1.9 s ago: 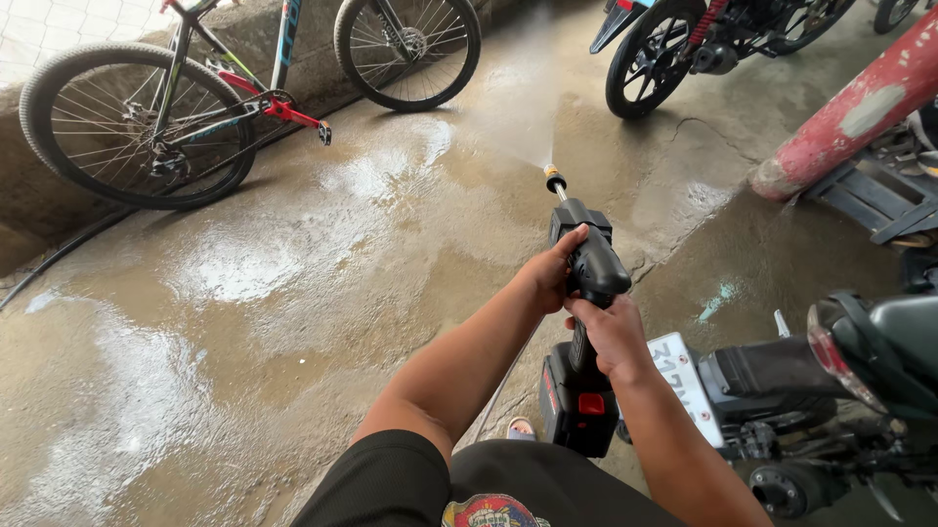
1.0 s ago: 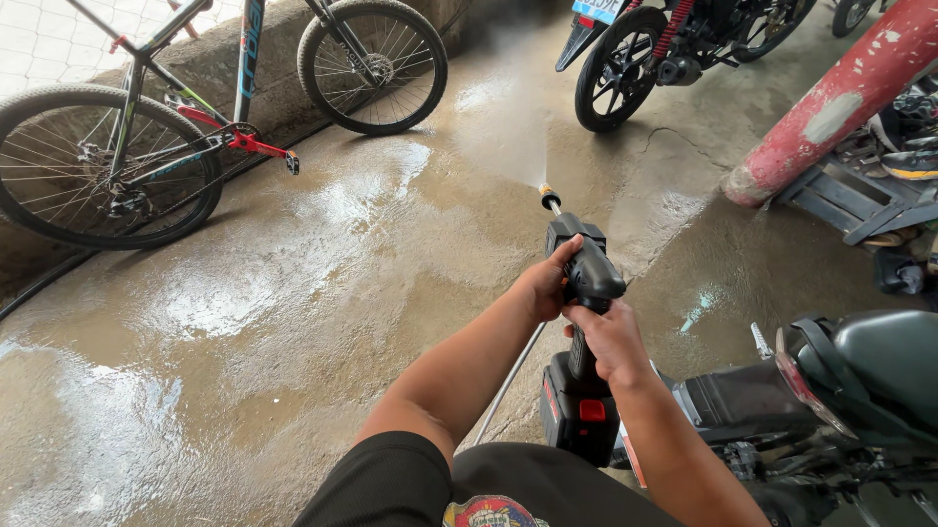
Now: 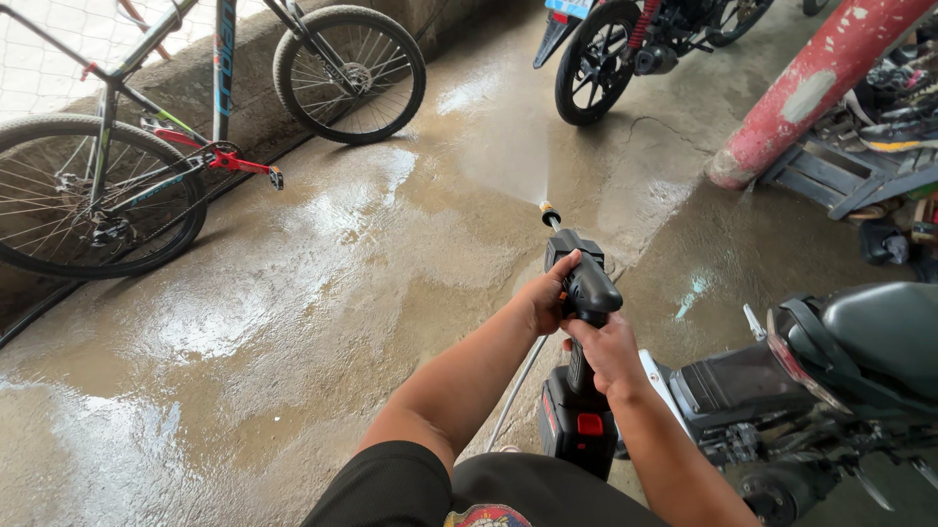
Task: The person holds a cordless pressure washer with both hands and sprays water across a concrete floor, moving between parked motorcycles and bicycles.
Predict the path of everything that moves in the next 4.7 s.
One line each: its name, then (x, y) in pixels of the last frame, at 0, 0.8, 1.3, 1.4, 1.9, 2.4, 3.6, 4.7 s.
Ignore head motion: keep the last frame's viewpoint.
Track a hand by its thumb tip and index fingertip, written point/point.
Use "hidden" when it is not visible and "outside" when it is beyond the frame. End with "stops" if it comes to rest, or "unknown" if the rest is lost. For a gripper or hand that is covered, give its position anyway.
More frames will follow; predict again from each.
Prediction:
black cordless pressure washer: (583, 296) (600, 350) (634, 384) (639, 388) (656, 406) (617, 395) (553, 379) (667, 456)
left hand: (575, 251)/(588, 276) (598, 301)/(611, 331) (638, 333)/(647, 367) (642, 338)/(652, 370) (662, 354)/(672, 387) (618, 341)/(631, 371) (539, 326)/(568, 356) (674, 407)/(681, 441)
right hand: (565, 321)/(572, 304) (576, 376)/(582, 360) (605, 409)/(619, 392) (607, 414)/(619, 397) (624, 431)/(635, 419) (588, 427)/(596, 405) (529, 420)/(533, 402) (626, 486)/(646, 467)

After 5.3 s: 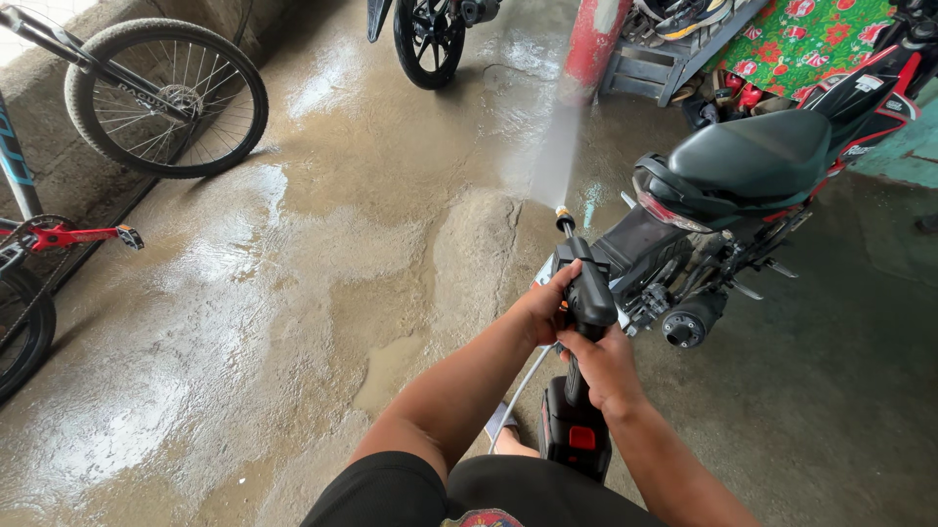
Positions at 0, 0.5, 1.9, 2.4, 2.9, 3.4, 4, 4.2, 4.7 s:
black cordless pressure washer: (586, 302) (572, 267) (571, 285) (564, 360) (633, 485) outside outside outside outside
left hand: (575, 261)/(590, 290) (558, 225)/(578, 255) (558, 248)/(581, 273) (543, 317)/(573, 335) (601, 435)/(630, 438) outside outside outside outside
right hand: (562, 333)/(571, 313) (549, 293)/(558, 275) (549, 317)/(557, 298) (545, 403)/(553, 378) outside outside outside outside outside

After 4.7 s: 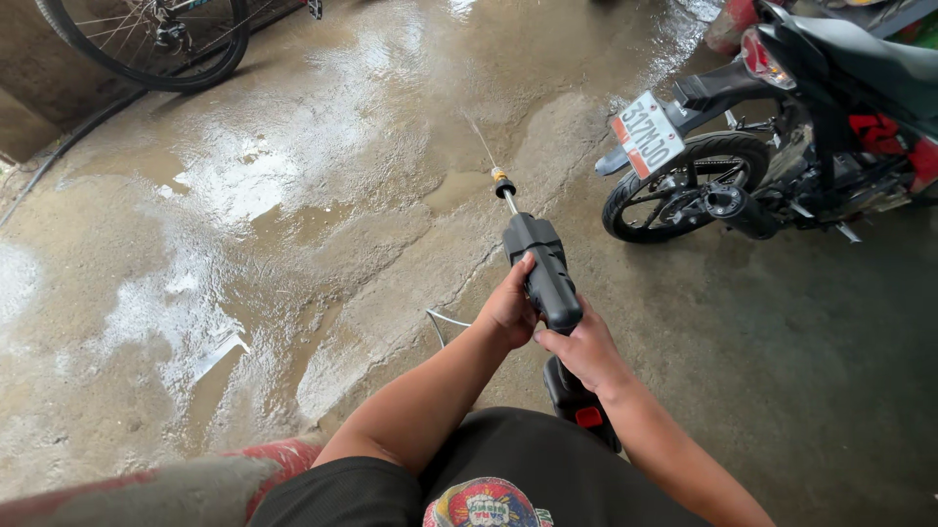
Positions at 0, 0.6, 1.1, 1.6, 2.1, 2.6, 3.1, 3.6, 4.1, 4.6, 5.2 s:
black cordless pressure washer: (550, 285) (673, 404) (723, 456) (714, 468) (576, 462) (487, 495) (574, 520) outside outside outside outside
left hand: (527, 255)/(553, 269) (649, 364)/(679, 381) (699, 415)/(725, 431) (691, 426)/(720, 444) (543, 429)/(577, 432) (449, 472)/(488, 458) (546, 482)/(580, 489) outside outside outside outside
right hand: (538, 335)/(544, 300) (664, 454)/(675, 411) (719, 513)/(725, 468) (708, 526)/(715, 482) outside/(585, 470) outside/(492, 504) outside outside outside outside outside

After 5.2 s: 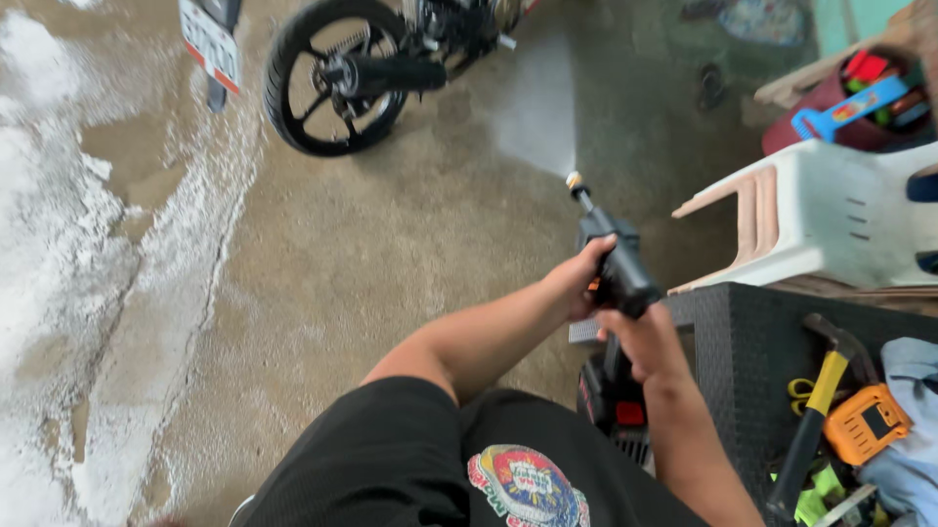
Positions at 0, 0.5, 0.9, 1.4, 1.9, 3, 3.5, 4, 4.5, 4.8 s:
black cordless pressure washer: (619, 281) (685, 222) (754, 160) (749, 131) (746, 151) (639, 342) (684, 392) (718, 410) (576, 409) (472, 481)
left hand: (610, 239)/(620, 269) (678, 181)/(685, 214) (743, 125)/(743, 161) (736, 97)/(737, 130) (729, 120)/(729, 153) (614, 303)/(633, 321) (666, 346)/(687, 367) (702, 365)/(724, 394) (545, 376)/(579, 383) (430, 469)/(467, 442)
right hand: (601, 317)/(601, 297) (664, 241)/(663, 230) (740, 177)/(743, 162) (740, 145)/(738, 131) (735, 167)/(735, 154) (632, 386)/(631, 358) (674, 438)/(676, 401) (700, 450)/(709, 419) (583, 462)/(578, 429) outside/(478, 507)

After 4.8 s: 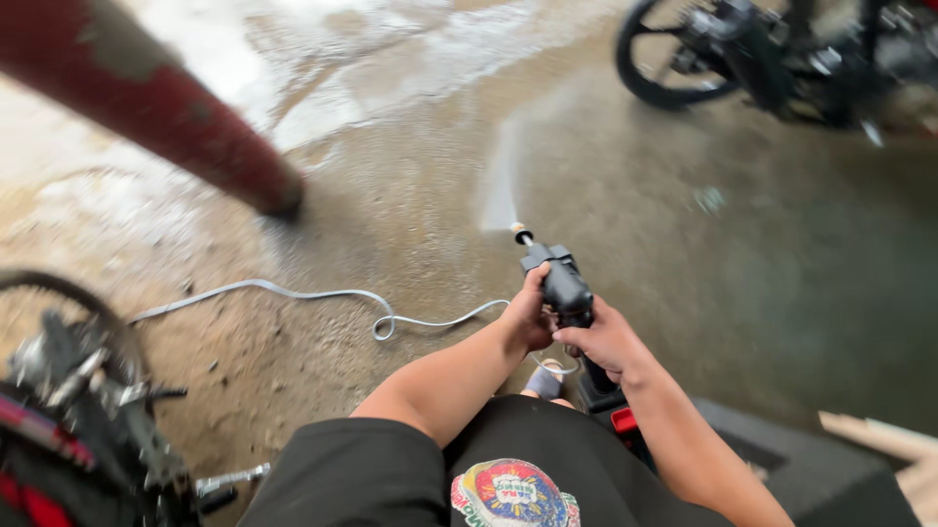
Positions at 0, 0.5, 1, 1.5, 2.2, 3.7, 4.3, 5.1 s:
black cordless pressure washer: (566, 297) (501, 284) (670, 295) (743, 310) (574, 325) (296, 390) (219, 286) outside
left hand: (545, 264)/(573, 285) (467, 259)/(504, 262) (644, 253)/(666, 277) (728, 273)/(735, 294) (538, 292)/(570, 300) (257, 379)/(301, 353) (165, 269)/(224, 255) outside
right hand: (556, 335)/(560, 307) (507, 331)/(501, 297) (661, 339)/(661, 315) (736, 360)/(732, 339) (584, 376)/(575, 354) (317, 442)/(302, 426) (223, 339)/(202, 315) outside

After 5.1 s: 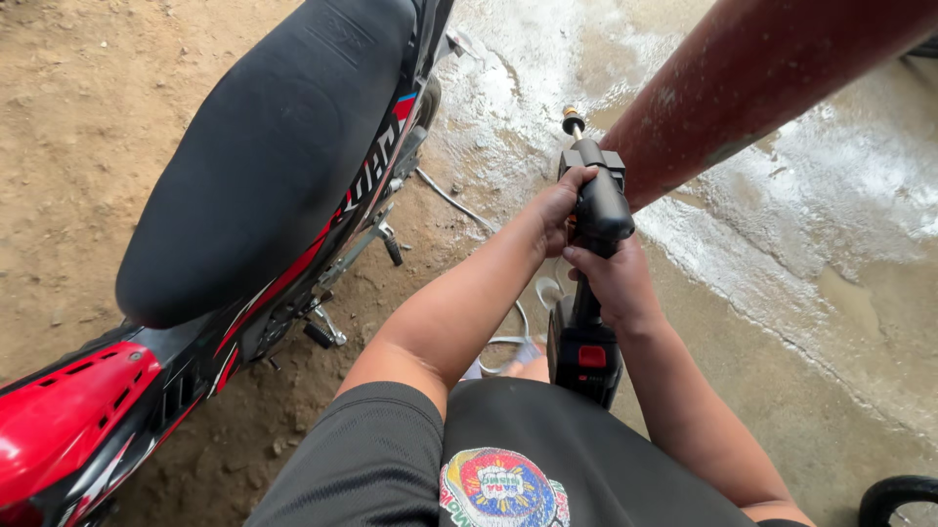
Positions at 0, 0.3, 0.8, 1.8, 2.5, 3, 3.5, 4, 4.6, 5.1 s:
black cordless pressure washer: (598, 220) (605, 159) (634, 17) outside outside outside outside outside outside outside
left hand: (593, 166)/(610, 194) (599, 111)/(614, 143) outside/(639, 13) outside outside outside outside outside outside outside
right hand: (568, 254)/(581, 224) (572, 192)/(580, 166) (612, 31)/(625, 10) outside outside outside outside outside outside outside

